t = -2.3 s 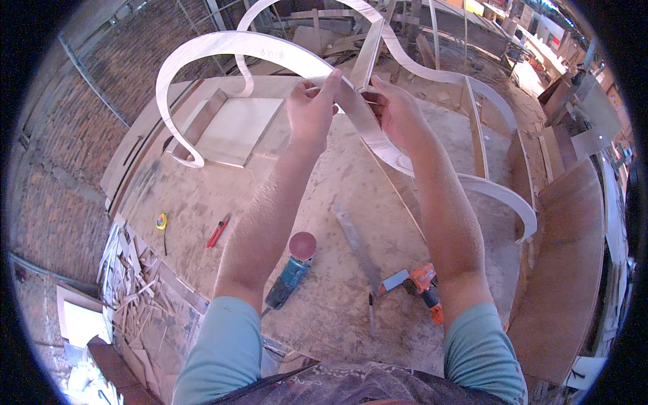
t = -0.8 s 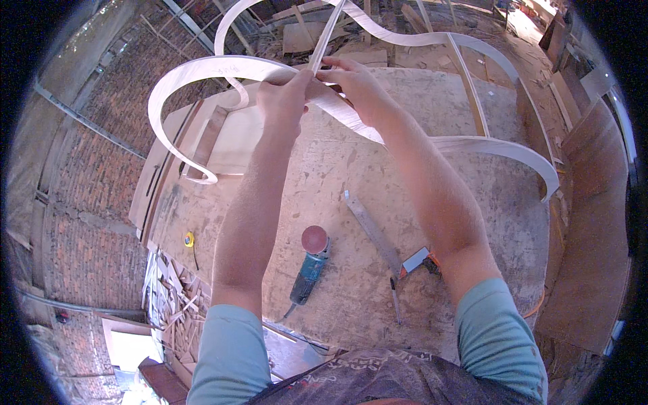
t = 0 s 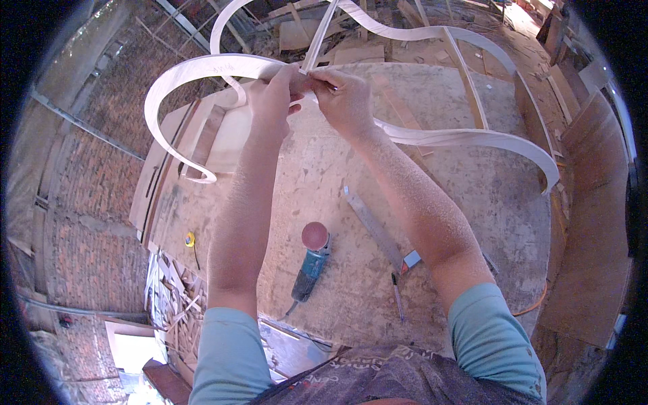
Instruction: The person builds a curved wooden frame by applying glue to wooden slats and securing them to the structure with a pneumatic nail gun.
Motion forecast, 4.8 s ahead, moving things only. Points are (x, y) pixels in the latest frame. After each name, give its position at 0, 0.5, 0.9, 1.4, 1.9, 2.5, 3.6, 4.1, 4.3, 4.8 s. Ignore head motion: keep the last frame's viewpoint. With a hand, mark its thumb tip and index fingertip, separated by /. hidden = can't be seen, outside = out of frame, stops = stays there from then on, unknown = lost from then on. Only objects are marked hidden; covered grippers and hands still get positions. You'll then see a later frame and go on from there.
orange pneumatic nail gun: (407, 267) (407, 267) (407, 267) (407, 267) (407, 267) (457, 255) (252, 148) (258, 148) (262, 154) (271, 163)
left hand: (295, 66)/(292, 75) (282, 76)/(292, 75) (301, 88)/(305, 75) (297, 86)/(304, 73) (297, 87)/(301, 74) (301, 89)/(305, 74) (307, 90)/(314, 78) (308, 89)/(315, 78) (305, 86)/(310, 75) (305, 92)/(308, 90)
right hand: (315, 82)/(312, 72) (313, 82)/(314, 73) (313, 83)/(314, 75) (311, 83)/(313, 75) (441, 178)/(446, 171) (457, 276)/(465, 259) (324, 178)/(327, 121) (326, 176)/(328, 121) (334, 183)/(332, 127) (350, 188)/(351, 131)

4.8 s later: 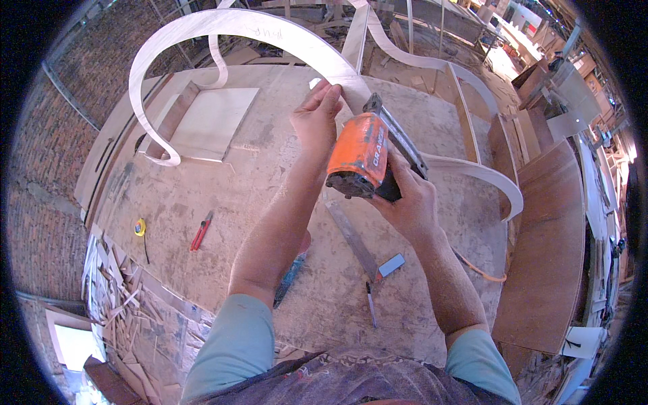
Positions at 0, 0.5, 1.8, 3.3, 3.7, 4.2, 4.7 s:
orange pneumatic nail gun: (371, 155) (348, 151) (342, 143) (349, 141) (360, 159) (428, 252) (450, 294)
left hand: (335, 87)/(334, 86) (292, 38)/(263, 14) (315, 46)/(298, 23) (313, 47)/(297, 23) (305, 38)/(280, 14) (315, 79)/(334, 82) (308, 78)/(323, 73)
right hand: (367, 195)/(388, 140) (346, 188)/(362, 135) (341, 184)/(357, 134) (347, 181)/(365, 126) (360, 197)/(375, 144) (415, 279)/(436, 246) (431, 315)/(455, 289)

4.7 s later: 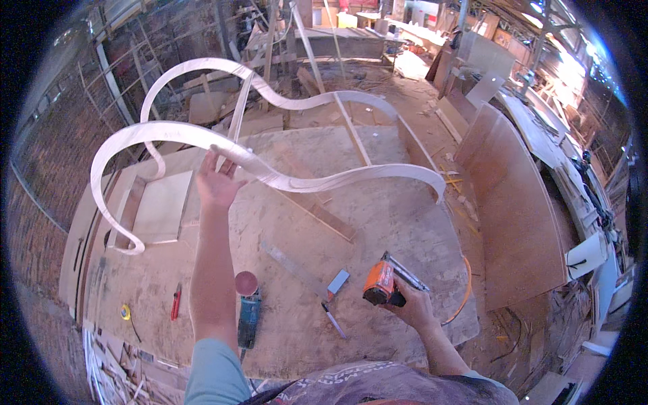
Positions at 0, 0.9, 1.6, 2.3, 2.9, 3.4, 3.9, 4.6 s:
orange pneumatic nail gun: (389, 281) (402, 288) (407, 301) (417, 303) (417, 303) (408, 301) (402, 300) (479, 198)
left hand: (206, 155)/(218, 147) (225, 395)/(226, 394) outside (326, 388)/(326, 390) (374, 353)/(366, 354) (390, 307)/(381, 311) (379, 316)/(381, 319) (468, 228)/(470, 231)
right hand: (383, 307)/(395, 276) (404, 303)/(408, 281) (415, 316)/(416, 297) (449, 388)/(450, 387) (500, 371)/(500, 369) (511, 330)/(510, 328) (507, 322)/(507, 324) (486, 177)/(485, 177)

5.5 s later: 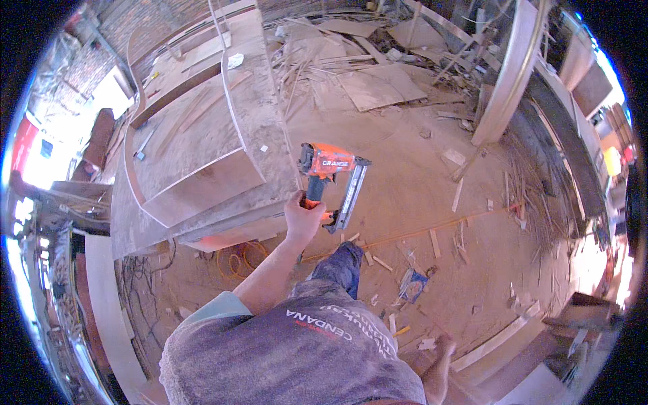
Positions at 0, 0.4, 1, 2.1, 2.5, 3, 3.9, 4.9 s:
orange pneumatic nail gun: (326, 182) (325, 115) (296, 94) (244, 125) (252, 130) (250, 131) (239, 109) (239, 109)
flat wooden slat: (202, 109) (202, 109) (202, 109) (202, 109) (202, 109) (216, 108) (264, 80) (258, 84)
white plastic glue bag: (236, 61) (236, 61) (236, 61) (236, 61) (236, 61) (236, 61) (236, 61) (244, 48)
left hand: (322, 203)/(316, 205) (325, 140)/(321, 142) (303, 113)/(300, 115) (256, 132)/(257, 134) (263, 131)/(265, 130) (258, 131)/(262, 134) (253, 89)/(256, 89) (249, 60)/(244, 66)
right hand: (441, 331)/(441, 329) (454, 259)/(458, 261) (447, 125)/(448, 128) (384, 89)/(386, 91) (311, 55)/(312, 57) (250, 82)/(238, 83) (276, 51)/(267, 61) (242, 49)/(242, 49)

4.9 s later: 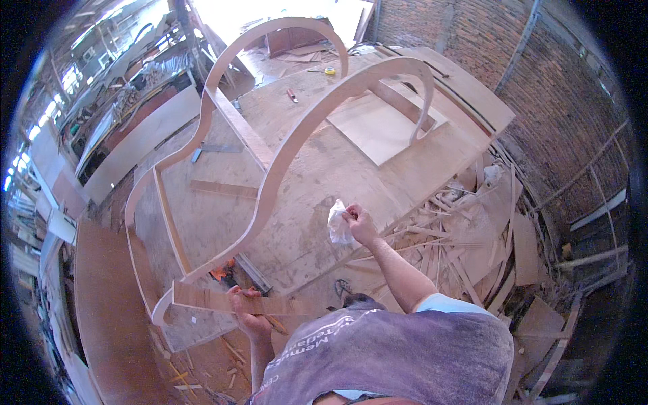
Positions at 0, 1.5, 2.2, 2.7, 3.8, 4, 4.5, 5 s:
flat wooden slat: (243, 302) (316, 222) (283, 270) (275, 283) (278, 287) (263, 286) (203, 345) (208, 340)
white plastic glue bag: (340, 223) (395, 198) (363, 238) (352, 246) (352, 244) (345, 241) (298, 286) (267, 315)
left hand: (235, 297)/(238, 287) (315, 239)/(307, 241) (291, 282)/(271, 268) (286, 295)/(265, 279) (291, 300)/(270, 283) (263, 305)/(249, 289) (171, 382)/(168, 364) (171, 369)/(173, 358)
right hand: (345, 214)/(347, 213) (418, 172)/(392, 168) (350, 225)/(333, 223) (335, 238)/(322, 234) (330, 239)/(323, 233) (324, 234)/(318, 227) (279, 283)/(273, 272) (245, 323)/(238, 307)

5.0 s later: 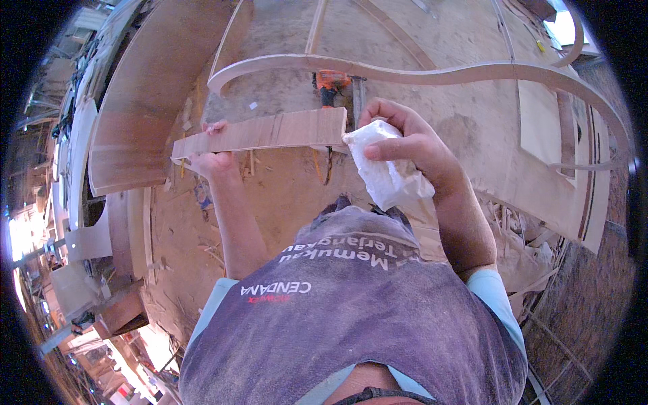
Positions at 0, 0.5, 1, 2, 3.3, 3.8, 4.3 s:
orange pneumatic nail gun: (334, 91) (334, 91) (334, 91) (334, 91) (484, 209) (567, 362) (549, 229)
flat wooden slat: (257, 134) (261, 134) (261, 141) (237, 168) (174, 185) (176, 133) (224, 91)
white plastic glue bag: (385, 165) (382, 164) (390, 149) (420, 118) (426, 119) stops
left hand: (190, 141)/(202, 130) (194, 137)/(206, 125) (198, 139)/(212, 126) (188, 187)/(202, 175) (133, 210)/(145, 193) (102, 166)/(110, 144) (113, 152)/(115, 101)
right hand: (368, 155)/(367, 131) (362, 152)/(363, 128) (378, 129)/(380, 115) (419, 99)/(428, 96) (473, 238)/(487, 223) (548, 370)/(560, 372) (540, 249)/(549, 242)

